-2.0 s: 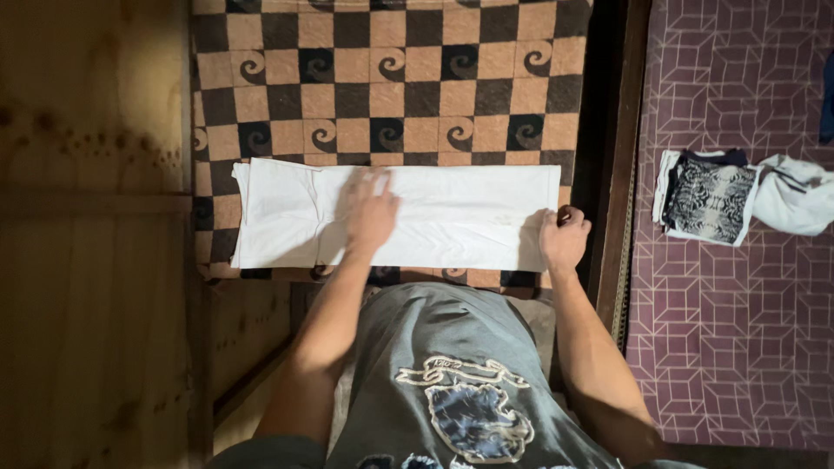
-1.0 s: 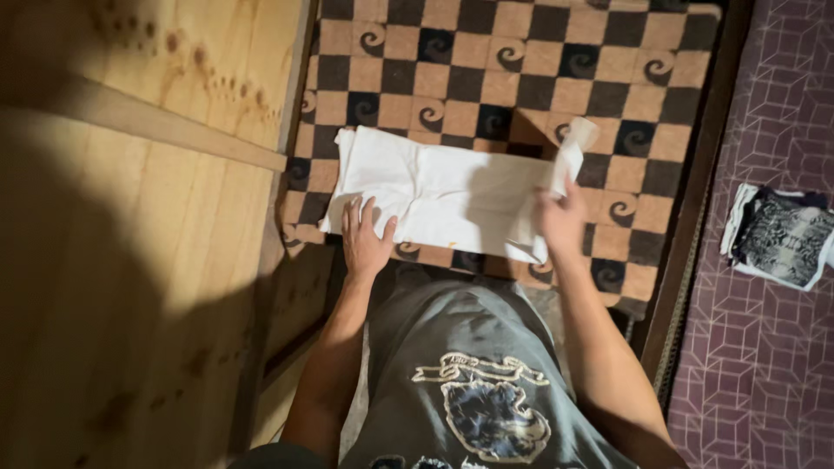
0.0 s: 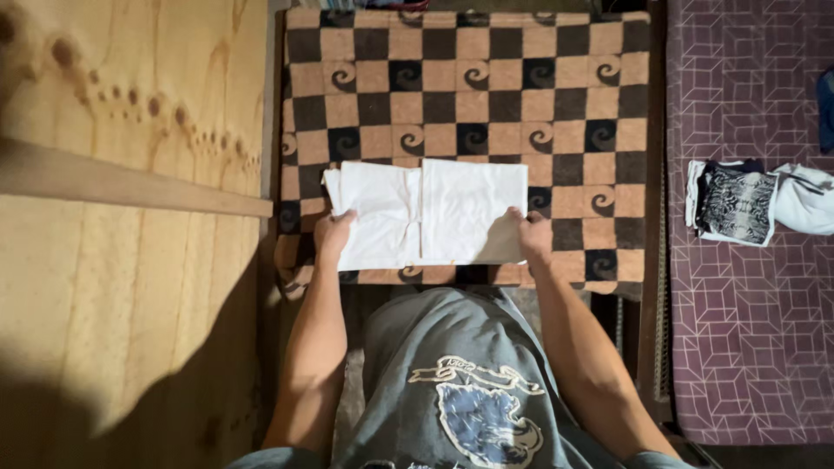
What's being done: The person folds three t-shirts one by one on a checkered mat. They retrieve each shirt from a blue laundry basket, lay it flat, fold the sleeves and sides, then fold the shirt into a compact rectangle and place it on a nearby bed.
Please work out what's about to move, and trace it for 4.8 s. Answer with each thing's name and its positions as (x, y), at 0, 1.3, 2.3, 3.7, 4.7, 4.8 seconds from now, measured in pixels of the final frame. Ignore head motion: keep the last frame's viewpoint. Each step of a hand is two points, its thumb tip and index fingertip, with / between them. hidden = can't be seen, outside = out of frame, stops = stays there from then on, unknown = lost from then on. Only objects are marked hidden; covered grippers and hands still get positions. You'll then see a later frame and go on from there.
white t-shirt with orange lettering: (427, 214) (534, 167) (510, 172) (538, 166) (569, 333) (575, 352)
left hand: (354, 211)/(347, 219) (431, 195)/(416, 184) (458, 197)/(453, 202) (517, 165)/(486, 151) (570, 300)/(569, 292) (579, 320)/(581, 311)
right hand: (512, 209)/(522, 220) (596, 156)/(610, 122) (539, 192)/(543, 185) (562, 189)/(579, 192) (578, 371)/(586, 362) (584, 394)/(596, 386)

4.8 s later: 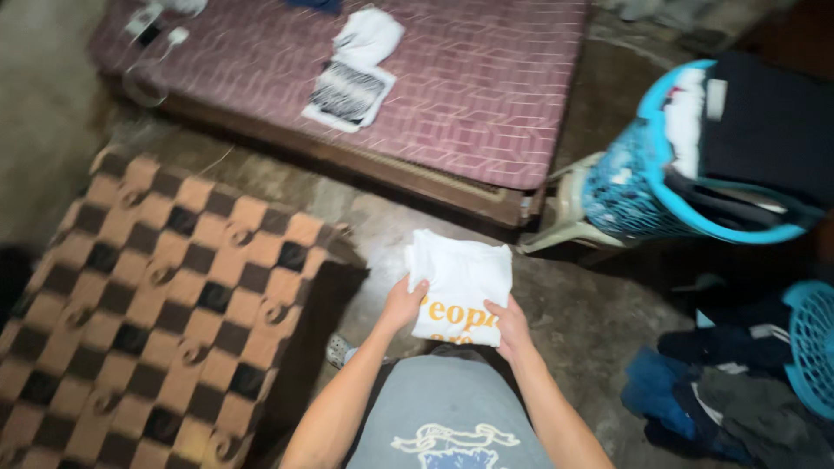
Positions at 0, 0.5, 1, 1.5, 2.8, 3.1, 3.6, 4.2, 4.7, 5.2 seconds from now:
white t-shirt with orange lettering: (459, 288) (493, 272) (474, 221) (464, 181) (390, 85) stops
black t-shirt with navy and white sleeves: (769, 130) (769, 130) (769, 130) (769, 130) (769, 130) (769, 130) (769, 130) (769, 130) (821, 63) (647, 192)
left hand: (426, 283)/(422, 276) (479, 251)/(476, 250) (455, 190)/(453, 189) (448, 161)/(444, 163) (471, 200)/(460, 203) (485, 231)/(481, 226) (582, 273)/(577, 266) outside (816, 83)/(808, 82) (652, 196)/(638, 201)
right hand: (486, 301)/(485, 286) (537, 272)/(537, 255) (510, 200)/(511, 188) (498, 141)/(488, 135) (525, 166)/(519, 167) (544, 206)/(538, 203) (628, 259)/(619, 252) outside outside/(796, 135) (665, 176)/(646, 177)

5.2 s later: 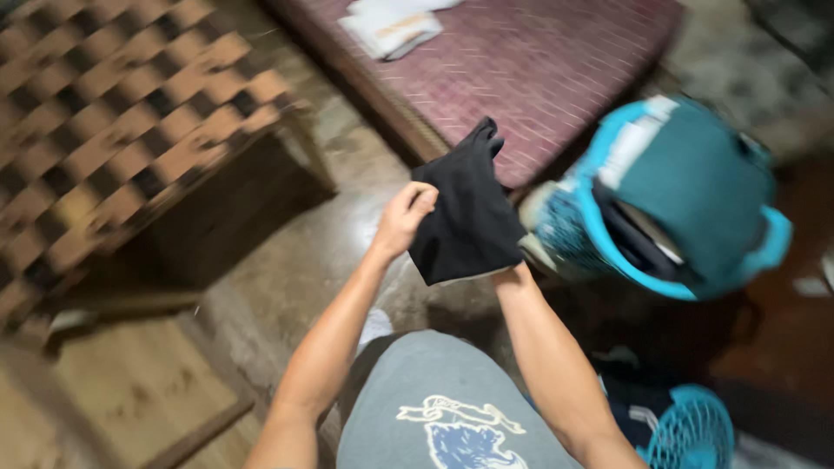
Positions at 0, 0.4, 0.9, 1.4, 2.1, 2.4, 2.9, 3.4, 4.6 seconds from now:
black t-shirt with navy and white sleeves: (467, 211) (315, 222) (222, 256) (159, 257) (98, 235) (123, 239) (113, 241) (150, 225) (147, 226)
left hand: (428, 196)/(430, 201) (278, 223)/(275, 222) (144, 281)/(136, 275) (44, 320)/(32, 315) outside (15, 301)/(7, 299) (27, 302)/(13, 309) (25, 297)/(3, 307) outside
right hand: (479, 201)/(467, 194) (304, 206)/(288, 215) (211, 229)/(196, 231) (182, 212)/(176, 204) (141, 193)/(135, 176) (186, 207)/(195, 186) (94, 248)/(84, 219) (240, 145)/(239, 147) (222, 185)/(240, 176)

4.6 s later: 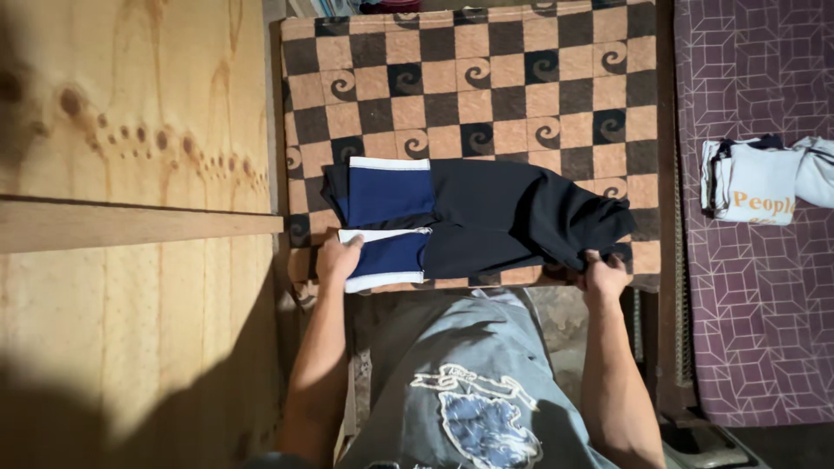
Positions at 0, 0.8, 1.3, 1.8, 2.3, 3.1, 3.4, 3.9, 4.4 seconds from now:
black t-shirt with navy and white sleeves: (472, 219) (461, 209) (480, 141) (484, 154) (488, 174) (473, 185) (472, 196) (470, 195) (460, 177)
left hand: (358, 233)/(343, 235) (330, 146)/(321, 147) (364, 62)/(322, 37) (413, 264)/(394, 229) (393, 278)/(385, 263) (337, 283)/(330, 282) (334, 308)/(323, 307) (345, 307)/(348, 308) (329, 311)/(326, 310)
right hand: (589, 249)/(604, 245) (611, 158)/(613, 155) (621, 86)/(638, 72) (608, 229)/(615, 210) (623, 302)/(622, 284) (626, 275)/(626, 273) (646, 291)/(657, 281) (638, 293)/(631, 295) (609, 294)/(621, 285)

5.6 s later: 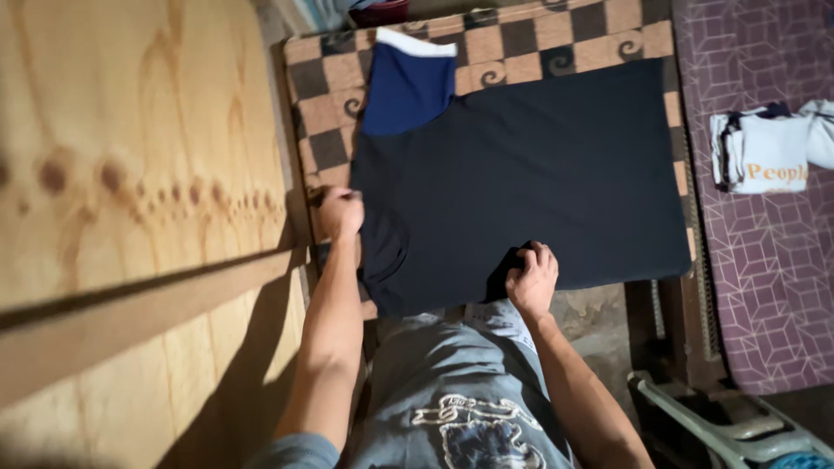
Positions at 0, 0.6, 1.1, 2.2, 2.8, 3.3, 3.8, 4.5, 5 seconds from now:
black t-shirt with navy and white sleeves: (515, 186) (500, 195) (494, 191) (512, 178) (497, 190) (489, 197) (482, 190) (484, 190) (470, 207)
left hand: (353, 190)/(345, 192) (407, 151)/(397, 138) (450, 104)/(445, 104) (457, 269)/(430, 243) (376, 308)/(367, 294) (382, 329)/(386, 331) (342, 268)/(363, 266) (398, 249)/(385, 239) (435, 262)/(439, 251)
right hand: (516, 268)/(519, 252) (587, 167)/(570, 167) (620, 81)/(612, 82) (669, 237)/(697, 222) (663, 285)/(651, 277) (674, 289)/(676, 294) (674, 243)/(672, 227) (639, 223)/(654, 201) (630, 226)/(622, 223)

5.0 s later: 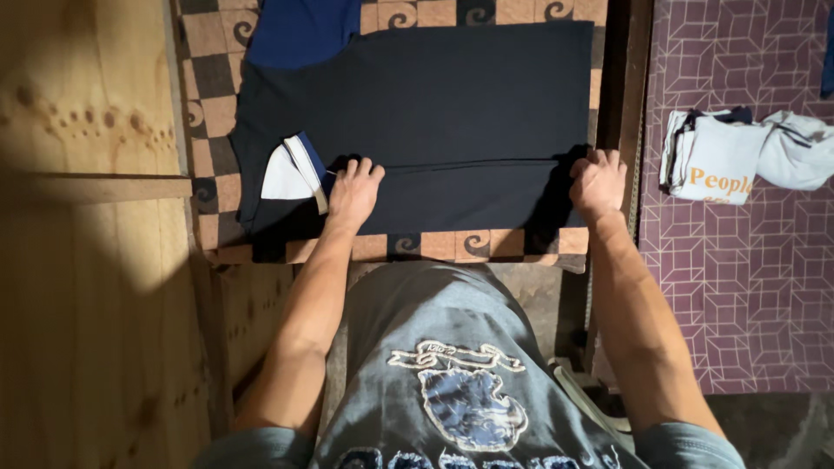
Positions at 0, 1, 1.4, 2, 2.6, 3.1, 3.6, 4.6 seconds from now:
black t-shirt with navy and white sleeves: (417, 130) (424, 125) (437, 131) (416, 142) (388, 137) (392, 124) (409, 129) (397, 103)
left hand: (371, 181)/(377, 170) (414, 223)/(411, 209) (303, 226)/(296, 235) (279, 190)/(270, 177) (270, 121)/(277, 120) (269, 224)/(264, 218) (287, 231)/(274, 212) (240, 183)/(230, 185)
right hand: (579, 176)/(573, 174) (537, 212)/(546, 206) (550, 202)/(568, 192) (391, 230)/(389, 221) (339, 179)/(331, 176) (354, 217)/(354, 203) (361, 233)/(361, 212) (559, 194)/(558, 203)

